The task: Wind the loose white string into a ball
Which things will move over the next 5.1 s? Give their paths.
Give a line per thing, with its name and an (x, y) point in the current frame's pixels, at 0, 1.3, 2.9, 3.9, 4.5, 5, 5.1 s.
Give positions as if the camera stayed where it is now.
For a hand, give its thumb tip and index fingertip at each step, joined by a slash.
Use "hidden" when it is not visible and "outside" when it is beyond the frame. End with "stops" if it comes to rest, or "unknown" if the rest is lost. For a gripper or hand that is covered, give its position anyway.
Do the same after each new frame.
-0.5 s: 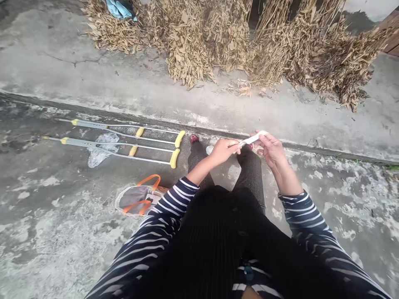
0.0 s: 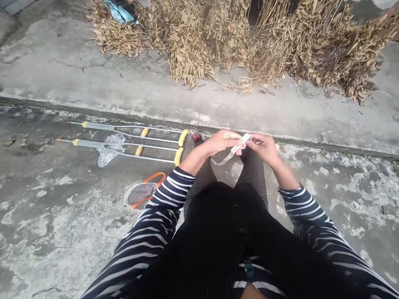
loose white string: (241, 143) (248, 137) (236, 186) (260, 139) (235, 178) (243, 158) (245, 156)
left hand: (248, 144)/(245, 148) (248, 145)/(249, 140) (245, 180)/(250, 190) (223, 145)/(227, 152) (225, 141)/(228, 140) (248, 165)/(250, 169) (249, 170)/(249, 172)
right hand: (243, 141)/(242, 139) (244, 148)/(237, 133) (220, 142)/(222, 148) (280, 143)/(272, 136) (249, 186)/(242, 186) (230, 140)/(230, 147) (234, 137)/(235, 142)

